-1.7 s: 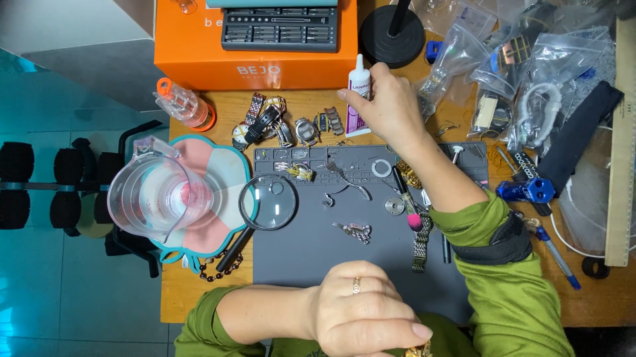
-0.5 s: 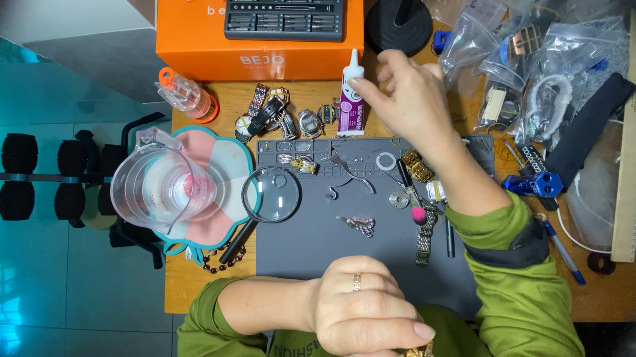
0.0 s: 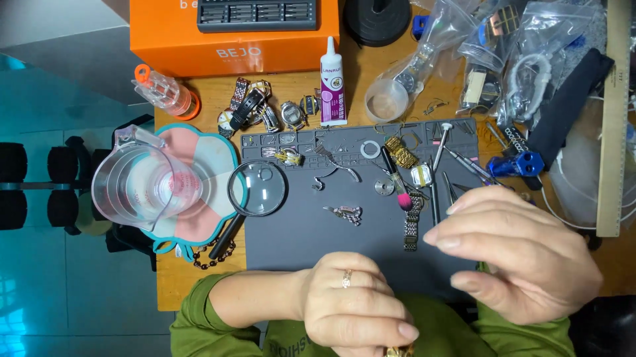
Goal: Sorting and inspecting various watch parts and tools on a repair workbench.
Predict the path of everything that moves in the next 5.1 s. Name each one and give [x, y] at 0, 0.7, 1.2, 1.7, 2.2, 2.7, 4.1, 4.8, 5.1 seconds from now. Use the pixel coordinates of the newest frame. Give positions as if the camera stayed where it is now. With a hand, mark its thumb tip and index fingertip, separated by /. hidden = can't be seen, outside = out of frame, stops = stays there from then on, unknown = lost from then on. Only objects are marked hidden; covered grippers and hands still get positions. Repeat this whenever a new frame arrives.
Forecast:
gold watch with rectangular face: [399, 352] [402, 262] [405, 354] [388, 197] [394, 266] [387, 353] [346, 184] [348, 190] [349, 192]
left hand: [396, 353]/[411, 321] [394, 278]/[382, 263] [381, 348]/[384, 340] [372, 213]/[385, 194] [392, 271]/[379, 252] [370, 348]/[366, 341] [359, 195]/[339, 196] [359, 200]/[341, 201] [360, 202]/[341, 203]
right hand: [454, 278]/[438, 235] [426, 290]/[414, 257] outside [403, 244]/[391, 225] [423, 275]/[400, 243] [404, 346]/[397, 338] [360, 180]/[356, 181] [360, 187]/[358, 190] [361, 187]/[360, 191]

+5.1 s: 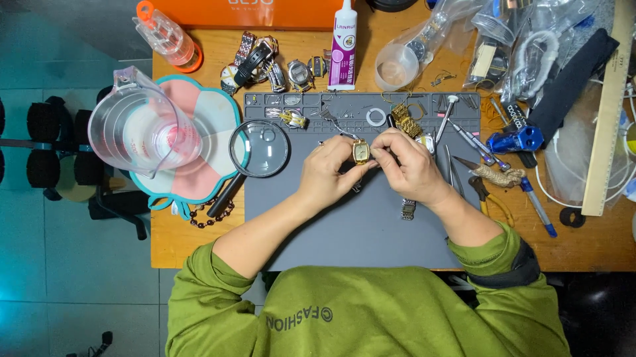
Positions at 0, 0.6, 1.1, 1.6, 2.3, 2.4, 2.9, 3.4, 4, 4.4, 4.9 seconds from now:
left hand: [371, 164]/[352, 164] [372, 164]/[352, 164] [370, 164]/[348, 166] [374, 168]/[351, 168] [365, 162]/[349, 161] [370, 165]/[351, 163] [371, 169]/[351, 167] [370, 165]/[369, 132] [362, 158]/[352, 128] [367, 164]/[359, 133] [366, 160]/[366, 135]

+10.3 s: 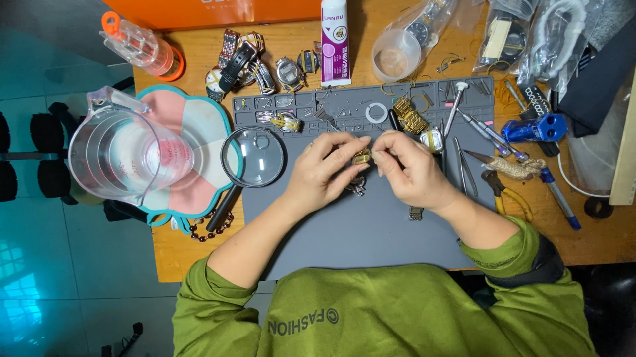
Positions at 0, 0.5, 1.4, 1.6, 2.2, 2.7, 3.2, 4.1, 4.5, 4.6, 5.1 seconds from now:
white and purple glue tube: [335, 41] [335, 41] [335, 41] [335, 41] [335, 41] [333, 35] outside outside outside outside outside
gold watch with rectangular face: [361, 158] [359, 155] [367, 156] [361, 150] [346, 101] stops
left hand: [364, 164]/[368, 139] [364, 170]/[360, 134] [372, 176]/[350, 125] [361, 168]/[338, 118] [359, 163]/[358, 146] [360, 166]/[362, 153] stops
right hand: [378, 152]/[375, 155] [376, 153]/[373, 147] [365, 160]/[362, 145] [351, 158]/[351, 139] [336, 111]/[344, 90] [314, 33]/[335, 6] outside outside outside [349, 9]/outside [341, 6]/outside

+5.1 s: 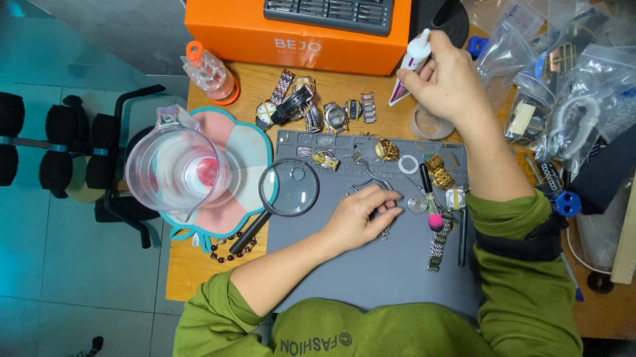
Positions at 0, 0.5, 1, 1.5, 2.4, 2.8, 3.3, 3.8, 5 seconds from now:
black leather strap watch: [291, 105] [291, 105] [291, 105] [291, 105] [291, 105] [285, 107] [389, 130] [407, 223] [399, 210]
silver metal watch: [335, 117] [335, 117] [335, 117] [346, 108] [352, 112] stops
left hand: [397, 211]/[400, 199] [398, 211]/[400, 199] [394, 210]/[396, 199] [393, 212]/[396, 200] [393, 213]/[396, 200] [393, 214]/[396, 201] [398, 214]/[403, 205] [410, 252]/[414, 211] [399, 231]/[393, 217]
right hand: [401, 71]/[421, 58] [392, 77]/[418, 26] [360, 128]/[371, 109] [345, 121]/[341, 97] [347, 125]/[345, 102] [300, 106]/[292, 94] [401, 141]/[392, 129] [423, 239]/[423, 225] [431, 223]/[419, 218]

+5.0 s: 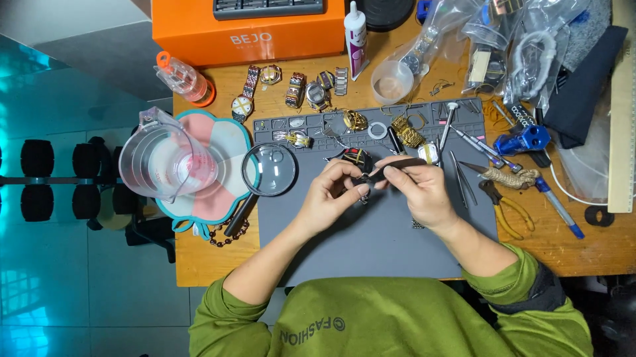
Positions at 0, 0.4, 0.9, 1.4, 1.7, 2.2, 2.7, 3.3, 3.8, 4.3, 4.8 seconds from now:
black leather strap watch: [365, 171] [372, 183] [371, 175] [362, 176] [363, 170] [366, 168] [376, 173] [371, 177] [339, 151] [347, 156] [349, 160]
knife with twine-wrapped handle: [504, 178] [504, 178] [504, 178] [504, 178] [504, 178] [504, 178] [504, 178] [504, 178] [504, 178] [504, 178] [504, 158]
left hand: [366, 188]/[360, 177] [374, 204]/[358, 198] [368, 200]/[365, 195] [359, 196]/[352, 192] [360, 195]/[359, 184] [360, 192]/[360, 184] [371, 205]/[370, 200] [352, 176]/[372, 172] [349, 169]/[352, 144] [355, 181]/[360, 151] [353, 189]/[359, 156]
right hand: [386, 172]/[377, 170] [382, 178]/[372, 185] [393, 172]/[382, 183] [380, 177]/[370, 183] [376, 186]/[370, 176] [380, 168]/[375, 152] [385, 161]/[381, 146] [377, 192]/[369, 177] [451, 157]/[447, 146] [539, 183]/[539, 176] [496, 161]/[501, 151]

